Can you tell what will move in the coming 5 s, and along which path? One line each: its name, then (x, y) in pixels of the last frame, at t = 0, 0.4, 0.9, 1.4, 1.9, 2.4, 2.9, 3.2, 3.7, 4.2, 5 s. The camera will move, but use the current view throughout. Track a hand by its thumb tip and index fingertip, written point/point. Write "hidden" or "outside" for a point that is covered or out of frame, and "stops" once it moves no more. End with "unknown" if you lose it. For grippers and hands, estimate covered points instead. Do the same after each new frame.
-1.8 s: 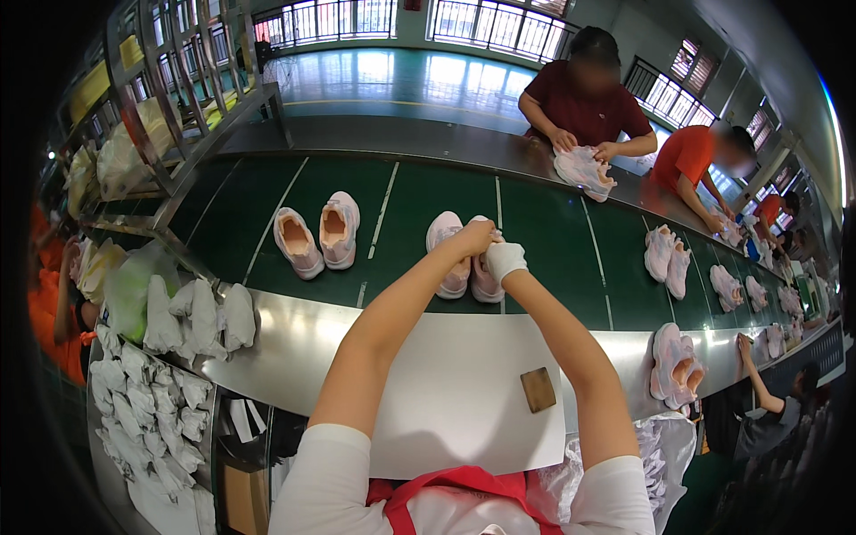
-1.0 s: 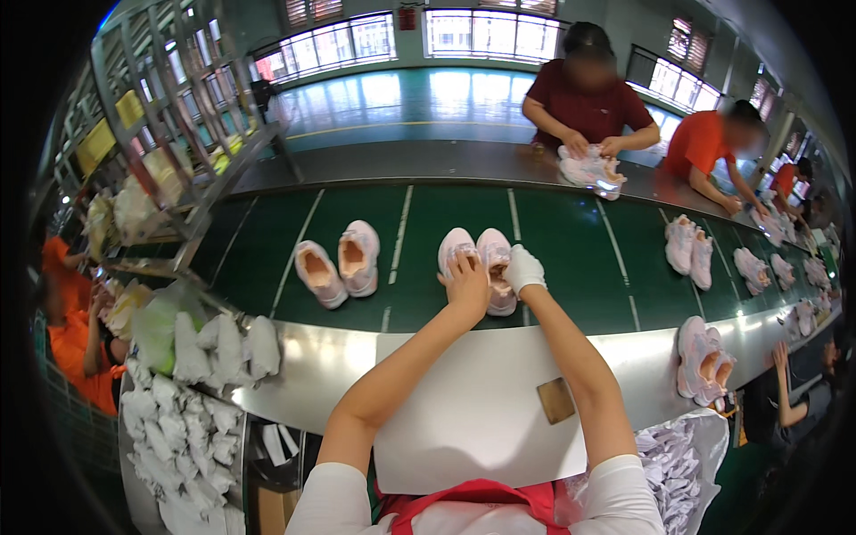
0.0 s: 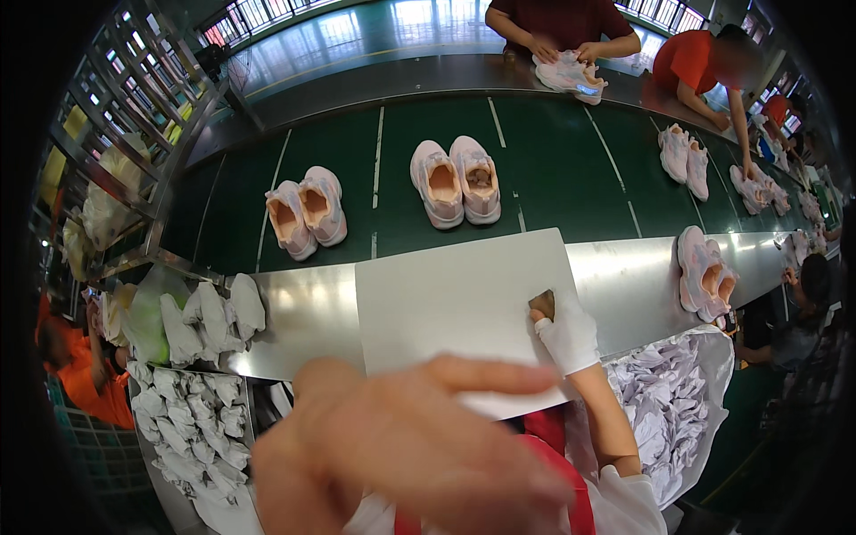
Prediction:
white paper sheet: (461, 314) (461, 314) (461, 314) (479, 329) (503, 368) (490, 363) (484, 357) (484, 358) (503, 368) (583, 411) (568, 426)
crumpled lilac-white paper scrap: hidden hidden hidden hidden hidden hidden (639, 423) (645, 424) (655, 417) (632, 340) (623, 381)
left hand: outside outside (653, 481)/(690, 443) (515, 305)/(530, 290) (518, 304)/(519, 305) (507, 305)/(511, 305) (504, 304)/(504, 304) (505, 305)/(504, 306) (513, 317)/(520, 317) (606, 347)/(611, 346) (568, 411)/(622, 418)
right hand: (537, 316)/(552, 294) (529, 310)/(539, 290) (543, 293)/(547, 275) (553, 305)/(552, 295) (566, 298)/(571, 274) (651, 369)/(658, 360) (649, 436)/(654, 445) (641, 432)/(670, 433) (691, 419)/(686, 423) (603, 382)/(624, 339) (717, 404)/(723, 397)

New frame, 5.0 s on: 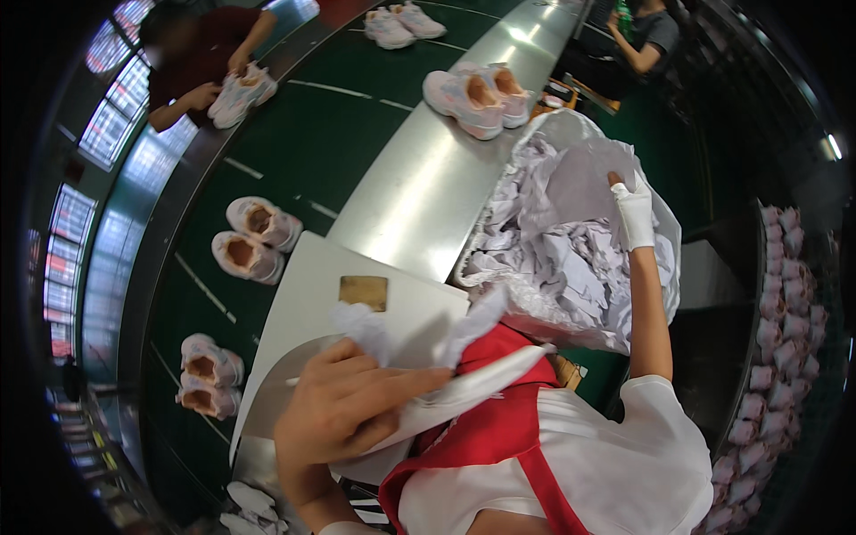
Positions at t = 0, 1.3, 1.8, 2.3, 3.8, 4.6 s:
pale pink sneaker (left foot): (247, 257) (247, 257) (247, 257) (247, 257) (265, 236) (277, 228)
white paper sheet: (415, 408) (322, 439) (296, 337) (338, 426) (260, 224) (265, 208)
left hand: (390, 406)/(435, 371) (234, 384)/(202, 346) (306, 392)/(272, 354) (305, 351)/(316, 335) (246, 223)/(236, 223) (258, 210)/(261, 211)
right hand: (611, 177)/(610, 164) (319, 438)/(266, 368) (316, 332)/(281, 313) (364, 453)/(352, 457) (284, 234)/(286, 212) (277, 237)/(278, 225)

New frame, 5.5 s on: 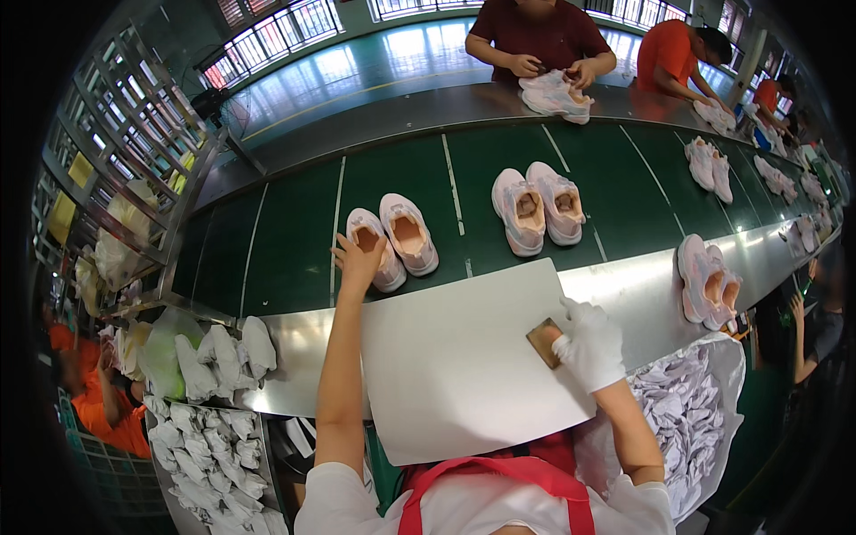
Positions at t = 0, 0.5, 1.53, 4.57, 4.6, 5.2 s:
pale pink sneaker (left foot): (373, 249) (407, 227) stops
white paper sheet: (475, 361) (475, 361) (484, 401) (512, 378) (512, 378) (511, 391)
left hand: (384, 241)/(345, 231) (462, 268)/(461, 257) (485, 338)/(487, 340) (493, 312)/(467, 319) (493, 313)/(469, 319) (488, 321)/(458, 329)
right hand: (553, 333)/(567, 305) (553, 335)/(559, 315) (663, 414)/(669, 409) (666, 424)/(669, 423) (656, 419)/(660, 417) (671, 404)/(694, 396)

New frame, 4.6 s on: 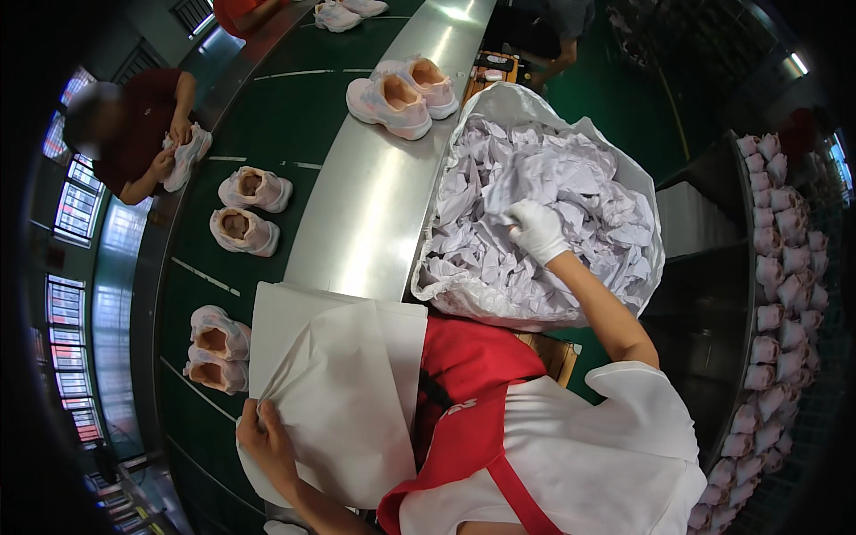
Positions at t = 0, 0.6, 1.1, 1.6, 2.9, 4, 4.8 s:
white paper sheet: (334, 401) (345, 408) (347, 420) (326, 505) (281, 474) (268, 465) (233, 448)
crumpled lilac-white paper scrap: (542, 185) (523, 182) (553, 170) (324, 214) hidden hidden hidden
left hand: (262, 398)/(266, 416) (269, 405)/(272, 427) (275, 415)/(279, 432) (352, 473)/(327, 461) (279, 436)/(200, 443) (254, 439)/(277, 403) (201, 426)/(219, 413)
right hand: (510, 221)/(511, 216) (506, 195)/(513, 166) (535, 187)/(527, 158) (367, 221)/(337, 204) (274, 440)/(236, 402) (307, 446)/(271, 432) (279, 441)/(239, 413)

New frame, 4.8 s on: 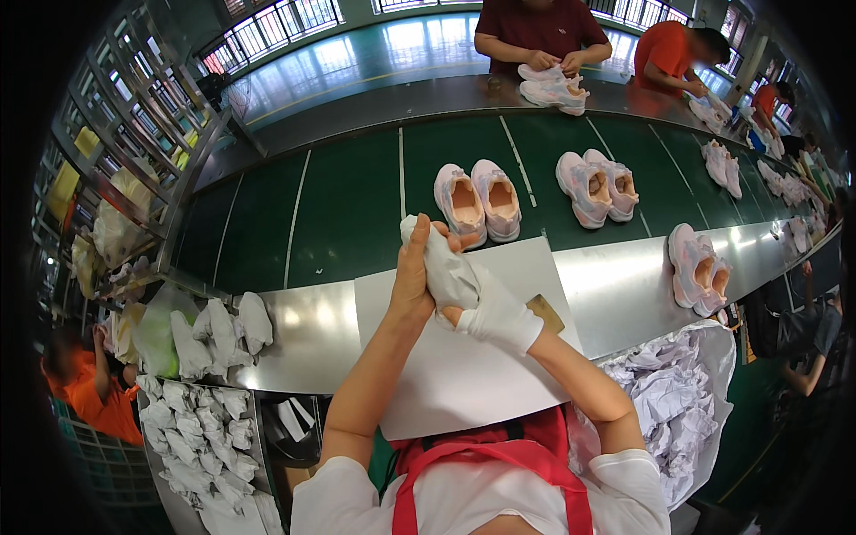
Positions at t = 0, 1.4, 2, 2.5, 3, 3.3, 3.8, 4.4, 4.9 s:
pale pink sneaker (right foot): (496, 201) (509, 204) (507, 195) (463, 193) stops
pale pink sneaker (left foot): (459, 205) (459, 205) (465, 195) (424, 200) stops
white paper sheet: (444, 267) (515, 193) (511, 192) (412, 195) (412, 195) (412, 195) (412, 195) hidden hidden
white paper sheet: (461, 368) (461, 368) (461, 368) (461, 368) (461, 368) (461, 356) (458, 361) (469, 384) (442, 368)
left hand: (423, 214)/(443, 232) (509, 203)/(505, 173) (502, 213)/(495, 189) (444, 269)/(430, 237) (441, 297)/(424, 266) (492, 337)/(497, 325) (486, 325)/(486, 321) (527, 327)/(507, 322) (493, 294)/(471, 301)
right hand: (445, 310)/(451, 256) (518, 201)/(521, 181) (516, 190)/(516, 180) (447, 243)/(449, 197) (519, 316)/(537, 278) (519, 334)/(524, 317) (527, 324)/(528, 310) (537, 383)/(527, 344) (661, 384)/(663, 385)

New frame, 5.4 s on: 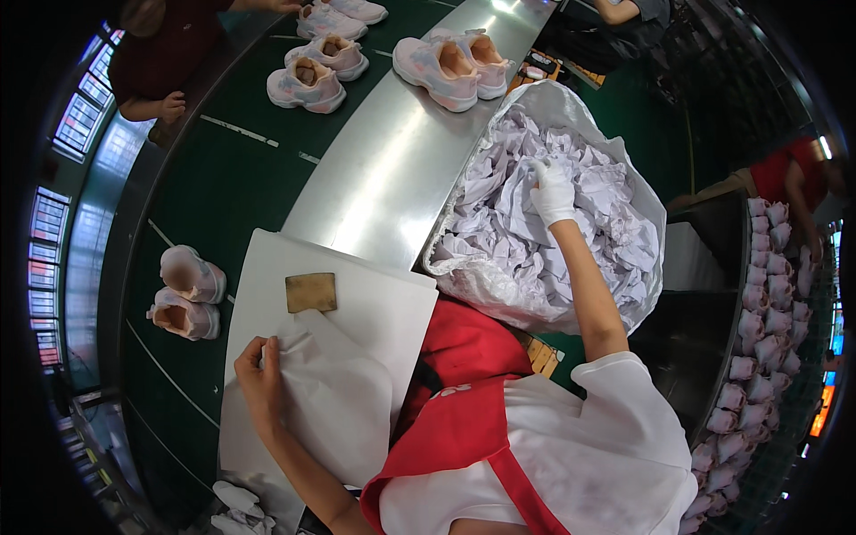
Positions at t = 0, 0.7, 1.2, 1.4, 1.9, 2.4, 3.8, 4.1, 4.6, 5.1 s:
white paper sheet: (328, 399) (341, 399) (345, 407) (335, 417) (333, 423) (322, 420) (289, 380) (321, 405) (298, 325) (349, 398)
crumpled lilac-white paper scrap: (542, 187) (554, 165) (252, 371) (289, 377) (308, 351) (322, 361) (195, 402) (214, 433) (249, 418) (284, 402)
left hand: (273, 337)/(274, 357) (284, 359)/(280, 361) (288, 399)/(270, 404) (270, 400)/(261, 415) (276, 407)/(244, 372) (289, 415)/(274, 394) (208, 404)/(209, 421) (228, 459)/(188, 435) (268, 426)/(177, 404) (217, 416)/(253, 350)
right hand: (536, 184)/(532, 166) (583, 107)/(575, 111) (273, 410)/(252, 385) (309, 381)/(284, 355) (524, 176)/(514, 167) (539, 174)/(530, 165) outside/(264, 532) (297, 471)/(211, 377) (252, 389)/(217, 347) (354, 482)/(339, 495)

